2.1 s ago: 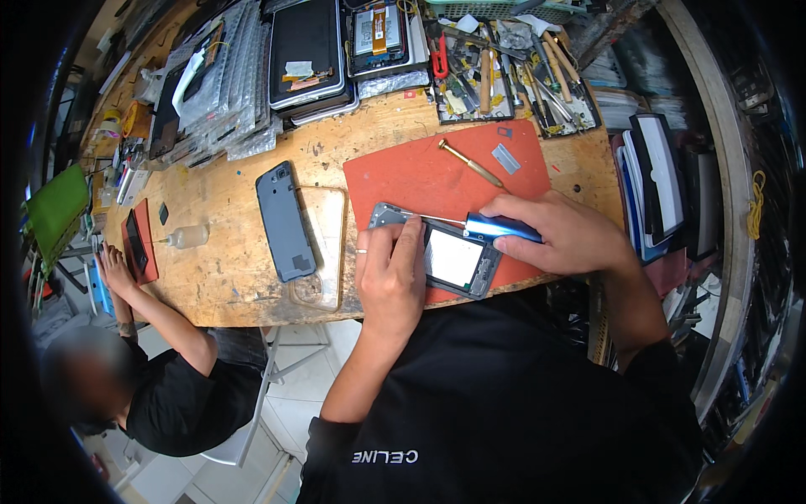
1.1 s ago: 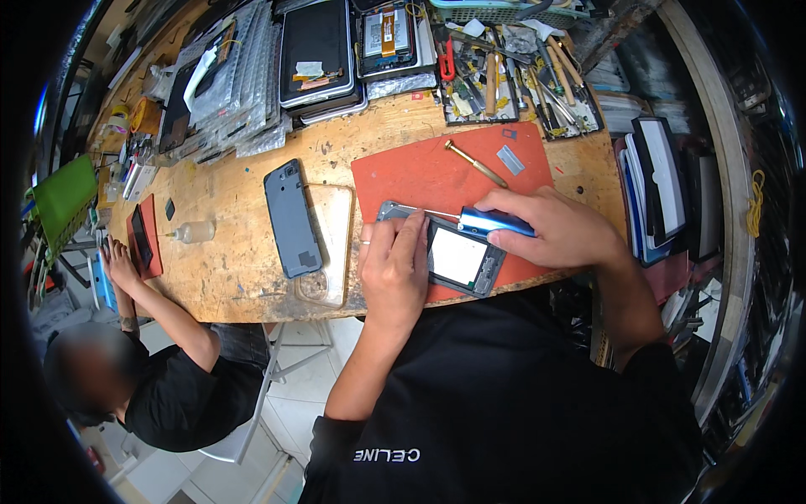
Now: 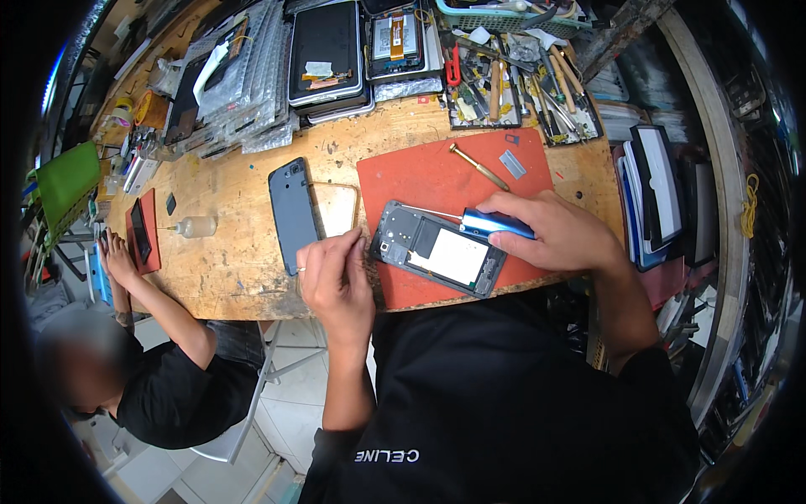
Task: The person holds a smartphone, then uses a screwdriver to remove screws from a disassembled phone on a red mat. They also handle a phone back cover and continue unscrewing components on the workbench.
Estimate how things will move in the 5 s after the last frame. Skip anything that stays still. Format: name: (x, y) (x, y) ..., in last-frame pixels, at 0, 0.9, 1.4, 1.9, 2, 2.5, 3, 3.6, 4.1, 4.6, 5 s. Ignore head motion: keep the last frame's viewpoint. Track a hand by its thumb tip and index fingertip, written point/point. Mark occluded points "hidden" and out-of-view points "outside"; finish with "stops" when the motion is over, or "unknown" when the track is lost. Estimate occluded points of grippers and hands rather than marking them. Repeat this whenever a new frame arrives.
blue electric screwdriver: (489, 224) (486, 294) (479, 217) (474, 190) (470, 181) (430, 170) (487, 263) (518, 185) (508, 186) (439, 248) (499, 177)
disassembled phone with exposed battery: (438, 248) (438, 248) (438, 248) (438, 248) (438, 248) (438, 248) (438, 248) (438, 248) (438, 248) (426, 249) (482, 180)
gray phone back cover: (293, 215) (293, 215) (293, 215) (293, 215) (293, 215) (293, 215) (293, 215) (293, 215) (293, 215) (293, 215) (268, 218)
left hand: (358, 241)/(355, 233) (381, 298)/(376, 292) (297, 286)/(295, 289) (291, 284)/(291, 286) (292, 283)/(293, 283) (306, 288)/(306, 286) (402, 339)/(390, 339) (286, 269)/(288, 265) (241, 257)/(243, 252) (273, 269)/(248, 259) (318, 244)/(258, 226)
right hand: (498, 241)/(486, 217) (505, 309)/(478, 282) (491, 236)/(472, 212) (486, 203)/(463, 184) (484, 193)/(458, 176) (449, 182)/(426, 173) (511, 275)/(494, 259) (528, 160)/(507, 165) (511, 169)/(494, 168) (451, 298)/(454, 217) (504, 216)/(512, 158)

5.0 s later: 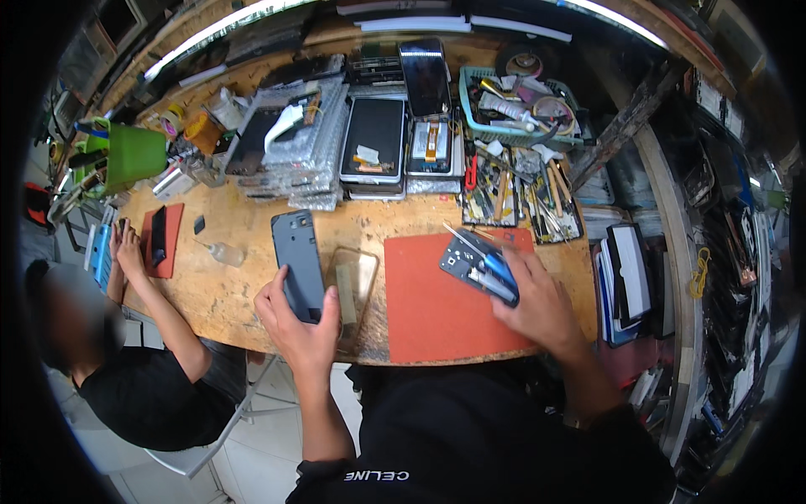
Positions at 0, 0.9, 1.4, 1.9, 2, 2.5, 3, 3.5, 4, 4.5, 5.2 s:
blue electric screwdriver: (495, 266) (501, 387) (498, 383) (488, 386) (488, 386) (491, 393) (506, 395) (511, 399) (515, 394) (526, 395) (532, 385)
gray phone back cover: (300, 266) (435, 317) (436, 316) (439, 322) (438, 324) (438, 333) (443, 334) (443, 336) (434, 335) stops
left hand: (339, 298)/(290, 269) (431, 378)/(417, 344) (424, 371)/(419, 342) (407, 373)/(413, 344) (403, 373)/(411, 345) (393, 375)/(409, 348) (430, 372)/(426, 350) (415, 365)/(427, 351) (420, 373)/(454, 361) (427, 373)/(454, 362) (459, 364)/(463, 337)
right hand: (496, 297)/(507, 251) (508, 395)/(496, 387) (505, 393)/(492, 376) (495, 397)/(487, 378) (494, 398)/(486, 379) (496, 403)/(489, 383) (510, 406)/(500, 383) (517, 410)/(505, 385) (520, 404)/(510, 382) (531, 405)/(519, 382) (538, 394)/(524, 375)

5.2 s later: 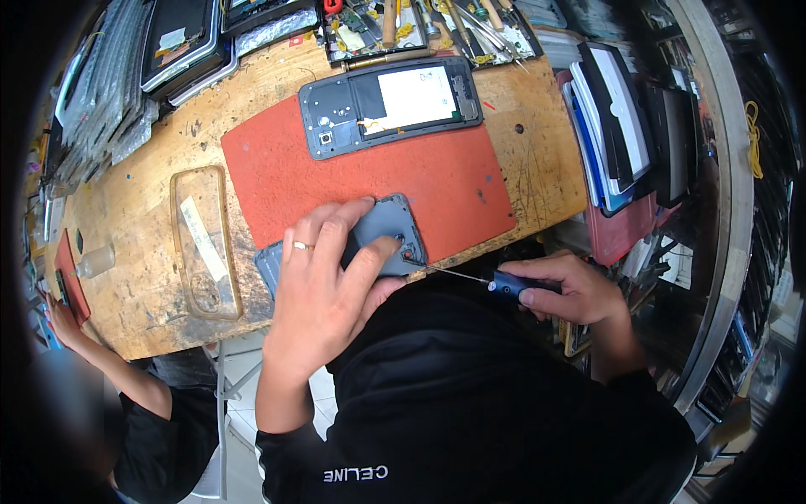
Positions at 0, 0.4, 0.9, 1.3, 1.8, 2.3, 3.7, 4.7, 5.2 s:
blue electric screwdriver: (509, 286) (479, 298) (477, 301) (479, 296) (467, 305) (464, 290) (469, 290) (466, 288) (439, 325)
gray phone back cover: (343, 247) (319, 245) (308, 238) (305, 232) (304, 231) (303, 234) (303, 234) (300, 239) (325, 247)
left hand: (394, 285)/(384, 248) (362, 311)/(383, 229) (365, 301)/(384, 224) (360, 303)/(368, 225) (367, 304)/(362, 218) (370, 296)/(348, 213) (363, 294)/(342, 210) (356, 301)/(297, 249) (339, 331)/(303, 279)
right hand: (520, 299)/(493, 272) (495, 312)/(469, 281) (491, 316)/(463, 282) (496, 308)/(469, 273) (480, 323)/(459, 290) (480, 313)/(458, 276) (479, 308)/(460, 273) (487, 311)/(458, 271) (451, 340)/(425, 306)

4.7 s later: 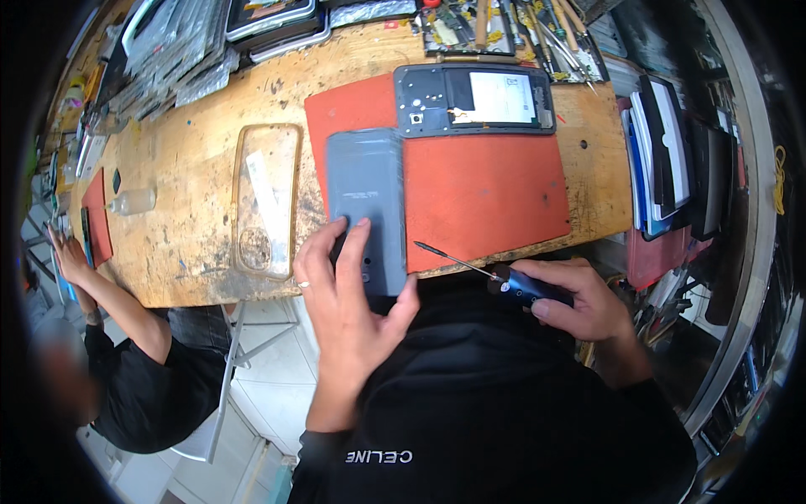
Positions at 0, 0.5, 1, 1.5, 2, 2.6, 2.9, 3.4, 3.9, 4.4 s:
blue electric screwdriver: (515, 285) (482, 318) (479, 318) (475, 318) (474, 313) (482, 311) (489, 308) (494, 305) stops
gray phone back cover: (366, 212) (388, 224) (384, 227) (385, 230) (386, 231) (388, 245) (386, 247) (380, 250) (375, 252) (365, 254)
left hand: (407, 282)/(365, 220) (383, 310)/(361, 252) (382, 304)/(336, 234) (378, 307)/(327, 232) (376, 310)/(327, 232) (361, 316)/(336, 240) (353, 320)/(336, 243) (341, 322)/(331, 242) (330, 323)/(329, 242) (308, 318)/(329, 249)
right hand: (532, 309)/(510, 268) (492, 333)/(471, 298) (488, 331)/(468, 296) (485, 332)/(466, 297) (484, 329)/(465, 291) (490, 328)/(473, 291) (495, 325)/(479, 290) (500, 321)/(484, 287) (504, 317)/(490, 279) (507, 322)/(496, 286)

